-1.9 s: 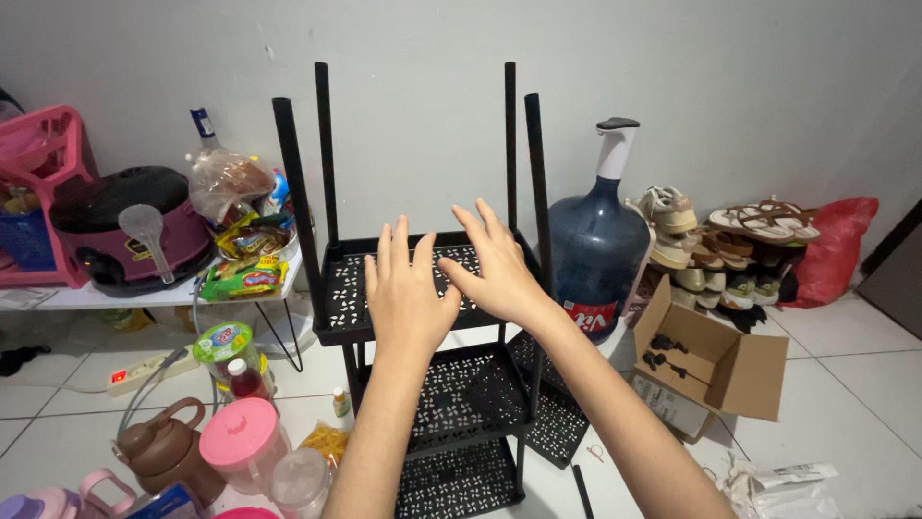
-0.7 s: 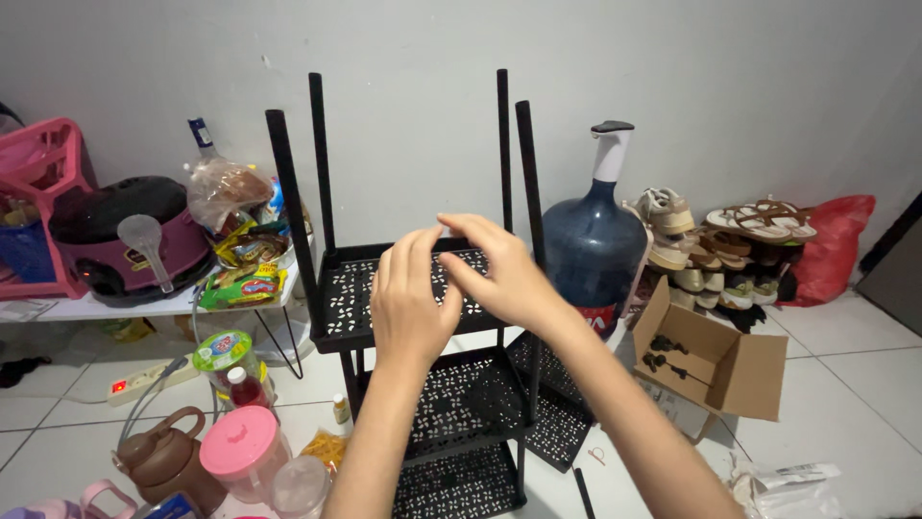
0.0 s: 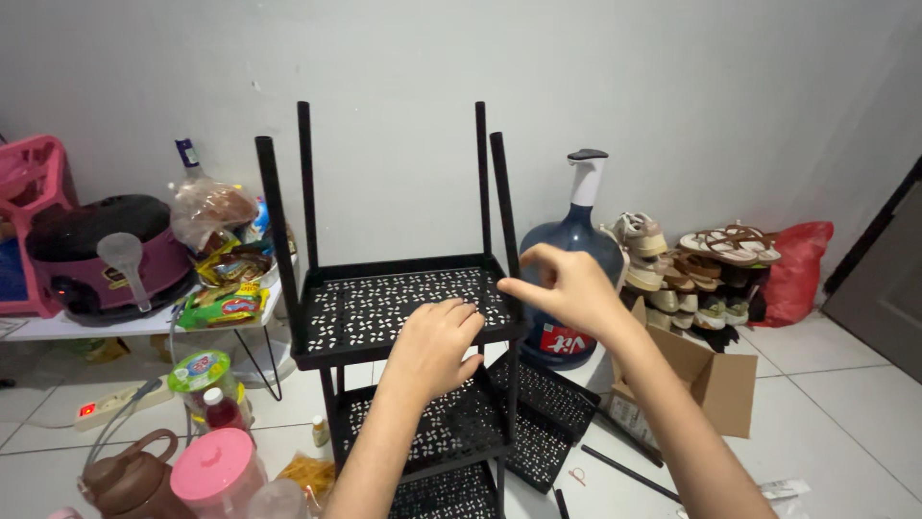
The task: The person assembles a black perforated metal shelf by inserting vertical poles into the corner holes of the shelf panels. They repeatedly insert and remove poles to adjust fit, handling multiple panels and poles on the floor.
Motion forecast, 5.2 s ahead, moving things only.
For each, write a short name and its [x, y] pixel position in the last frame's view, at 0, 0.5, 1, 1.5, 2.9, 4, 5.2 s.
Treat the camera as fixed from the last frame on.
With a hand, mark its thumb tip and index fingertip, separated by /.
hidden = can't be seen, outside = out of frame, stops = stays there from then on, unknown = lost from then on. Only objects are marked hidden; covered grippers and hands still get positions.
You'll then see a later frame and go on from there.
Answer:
black perforated shelf tray: [408, 308] [406, 309] [409, 308] [403, 306] [419, 328] [381, 345] [452, 316]
black pole: [507, 223] [509, 220] [534, 212] [547, 166] [561, 183] hidden hidden
black pole: [484, 180] [484, 180] [484, 180] [484, 180] [568, 188] hidden hidden
left hand: [478, 357]/[477, 321] [480, 348]/[470, 339] [482, 346]/[471, 337] [477, 347]/[465, 336] [474, 364]/[451, 311] [587, 447]/[568, 439] [333, 315]/[338, 299]
right hand: [504, 284]/[528, 267] [503, 283]/[519, 288] [515, 271]/[521, 277] [553, 238]/[549, 242] [552, 221]/[552, 237] [556, 473]/[563, 470] [295, 354]/[297, 330]

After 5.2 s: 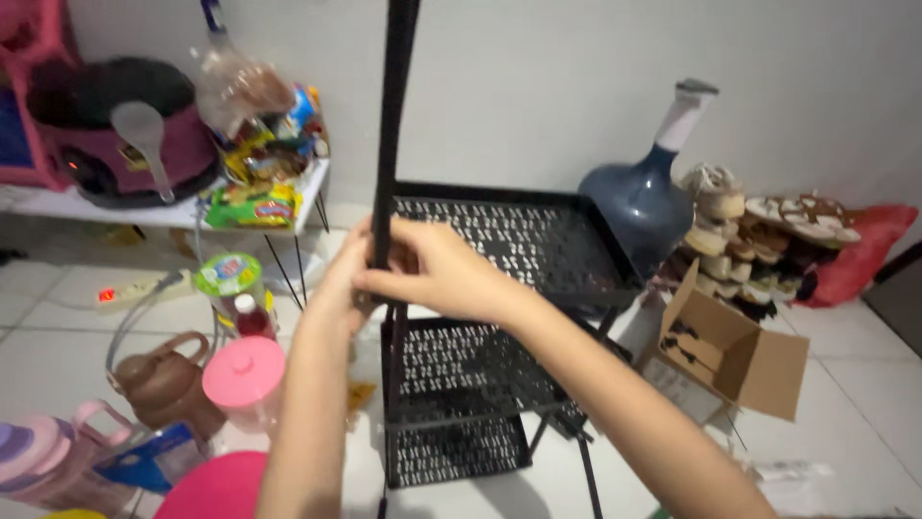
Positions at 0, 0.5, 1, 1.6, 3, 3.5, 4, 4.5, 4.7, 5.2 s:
black perforated shelf tray: [497, 245] [504, 242] [498, 242] [506, 241] [702, 327] [570, 366] [585, 360] [587, 353] stops
black pole: [392, 137] [369, 142] [510, 1] outside hidden hidden hidden hidden hidden hidden
left hand: [386, 231]/[390, 212] [385, 225]/[390, 200] [395, 242]/[396, 192] [397, 244]/[397, 196] [707, 375]/[638, 368] [625, 400]/[570, 414] [592, 409]/[589, 413] [624, 453]/[614, 447] [581, 389]/[578, 381] [519, 430]/[542, 385]
right hand: [361, 283]/[360, 250] [362, 279]/[379, 264] [437, 128]/[456, 134] [383, 127]/[416, 135] [696, 269]/[695, 274] [615, 346]/[620, 347] [583, 396]/[593, 382] [580, 381]/[589, 360] [590, 357]/[589, 334] [552, 383]/[560, 381]

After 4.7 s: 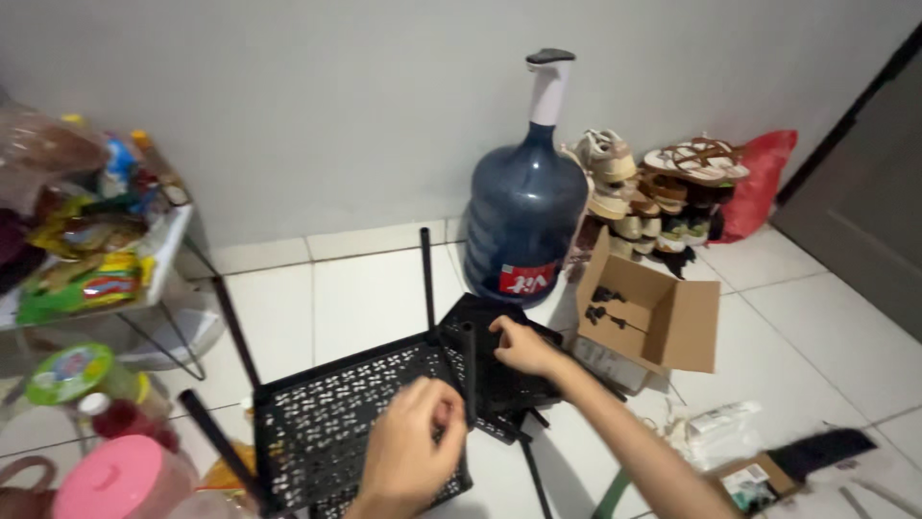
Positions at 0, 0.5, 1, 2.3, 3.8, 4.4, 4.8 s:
black perforated shelf tray: [357, 418] [336, 417] [334, 416] [321, 416] [321, 416] [361, 405] [358, 411]
black pole: [470, 368] [448, 364] [466, 329] [478, 275] hidden hidden hidden
black pole: [428, 281] [428, 281] [428, 281] [474, 269] hidden hidden hidden
black pole: [238, 332] [238, 332] [238, 332] [238, 332] [238, 332] [227, 319] [200, 269]
left hand: [456, 419]/[453, 409] [418, 465]/[436, 409] [403, 453]/[443, 410] [442, 389]/[431, 346] [90, 375]/[67, 365] [267, 395]/[258, 373] [269, 399]/[249, 385]
right hand: [494, 356]/[491, 331] [434, 413]/[445, 406] [446, 368]/[453, 378] [483, 313]/[490, 309] [253, 382]/[260, 354] [220, 371]/[252, 380] [258, 352]/[253, 350]

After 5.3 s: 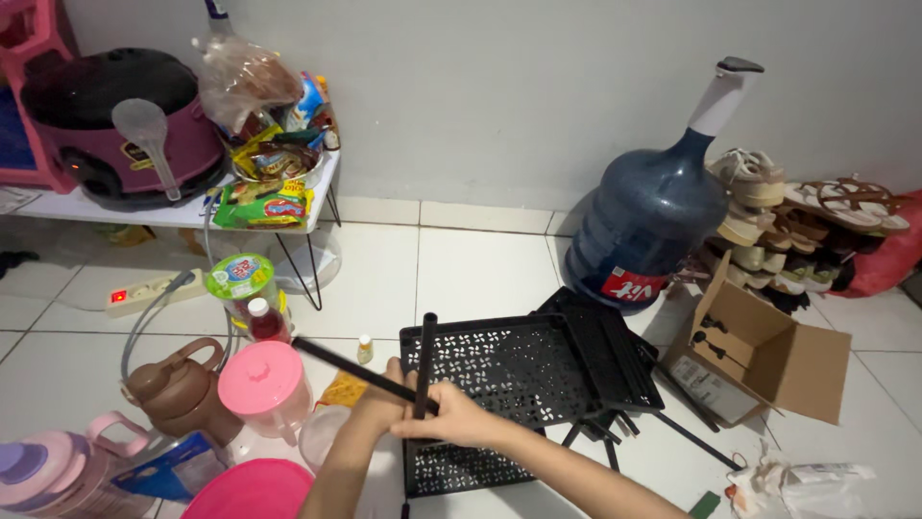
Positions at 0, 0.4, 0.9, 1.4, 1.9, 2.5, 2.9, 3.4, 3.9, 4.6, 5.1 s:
black perforated shelf tray: [497, 372] [504, 367] [576, 261] [603, 344] [618, 347] [609, 350] stops
black perforated shelf tray: [464, 469] [464, 469] [464, 469] [464, 469] [464, 469] [464, 469] [467, 431] stops
black pole: [360, 373] [424, 271] [673, 179] [648, 323] hidden hidden hidden hidden hidden hidden hidden
black pole: [425, 368] [476, 300] [681, 190] [654, 330] hidden hidden hidden hidden hidden hidden hidden
black pole: hidden hidden hidden hidden [525, 366] [524, 362] [538, 364] [530, 343] hidden hidden hidden
black pole: hidden hidden hidden hidden hidden [549, 451] [549, 451] [549, 451] [552, 447] [542, 352] hidden
left hand: [417, 372]/[397, 374] [416, 350]/[403, 351] [582, 302]/[543, 313] [630, 384]/[608, 398] [665, 407]/[656, 411] [501, 406]/[491, 390] [492, 482]/[481, 427] [505, 482]/[481, 431] [504, 477]/[483, 429] [501, 471]/[475, 433] [473, 454]/[440, 424]
right hand: [395, 433]/[413, 431] [432, 341]/[441, 371] [651, 234]/[655, 265] [642, 345]/[654, 360] [626, 357]/[640, 350] [522, 388]/[531, 363] [529, 364]/[535, 375] [531, 365]/[545, 356] [532, 472]/[535, 461] [525, 378]/[546, 373] [391, 390]/[402, 374]

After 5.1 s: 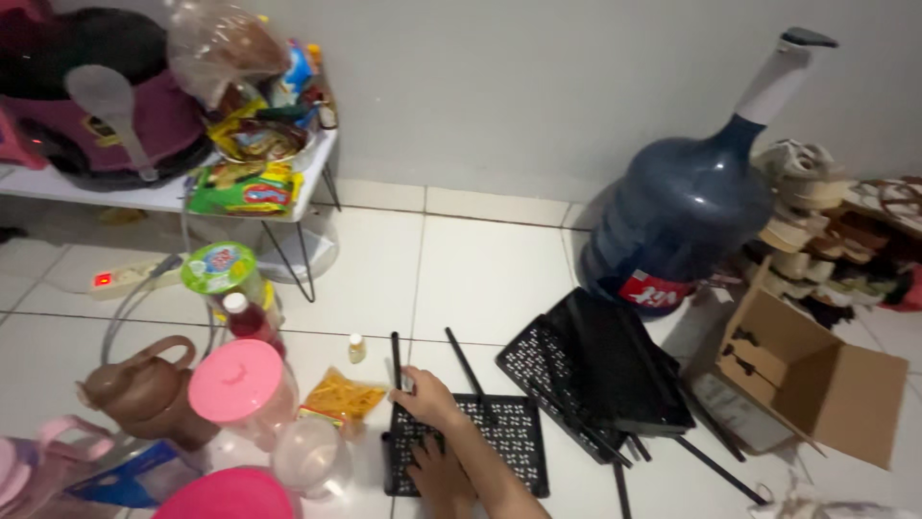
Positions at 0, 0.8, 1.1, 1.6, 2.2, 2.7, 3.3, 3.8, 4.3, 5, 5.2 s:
black perforated shelf tray: [468, 445] [475, 435] [475, 441] [476, 450] [467, 450] [479, 452] [478, 459] [484, 461] [480, 457] [369, 406] [376, 410]
black pole: [396, 366] [555, 344] hidden hidden hidden hidden hidden hidden hidden hidden hidden
black pole: [388, 461] [388, 461] [388, 461] [469, 405] [506, 403] [582, 422] [586, 422] [562, 407] [577, 402] [626, 391] [613, 390]
left hand: [478, 466]/[444, 431] [482, 466]/[462, 440] [494, 496]/[477, 460] [496, 505]/[483, 469] [438, 491]/[428, 458] [448, 497]/[435, 461] [501, 514]/[508, 504] [446, 469]/[440, 450] [394, 469]/[389, 470] [436, 476]/[456, 482] [449, 479]/[467, 485]
right hand: [391, 395]/[405, 377] [543, 371]/[557, 380] [466, 463]/[478, 413] [450, 402]/[442, 429] [517, 407]/[509, 397] [574, 424]/[577, 417] [563, 405]/[563, 405] [555, 396]/[551, 396] [575, 393]/[571, 393] [635, 380]/[625, 378] [622, 380]/[613, 378]

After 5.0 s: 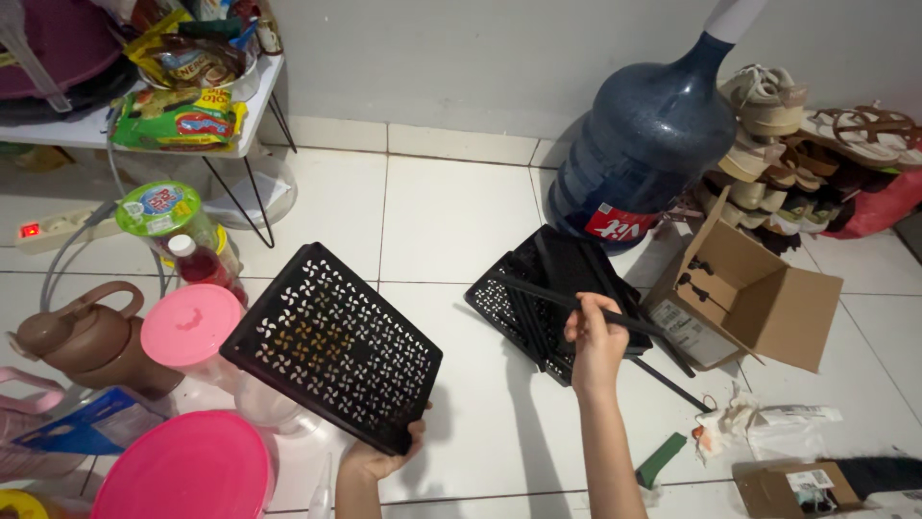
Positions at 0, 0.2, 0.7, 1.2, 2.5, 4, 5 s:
black perforated shelf tray: [336, 346] [343, 349] [412, 342] [447, 397] [470, 405] [472, 395] [480, 395]
black pole: [579, 304] [568, 305] [590, 300] [533, 314] [457, 357] [411, 350] [410, 346]
left hand: [407, 405]/[427, 409] [420, 406]/[437, 410] [392, 407]/[397, 405] [368, 420]/[361, 412] [411, 415]/[389, 409] [427, 404]/[387, 382] [426, 406]/[387, 376]
right hand: [590, 298]/[581, 298] [578, 299]/[570, 299] [605, 296]/[596, 296] [548, 306]/[532, 309] [452, 361]/[449, 357] [404, 365]/[412, 360] [398, 320]/[405, 351]

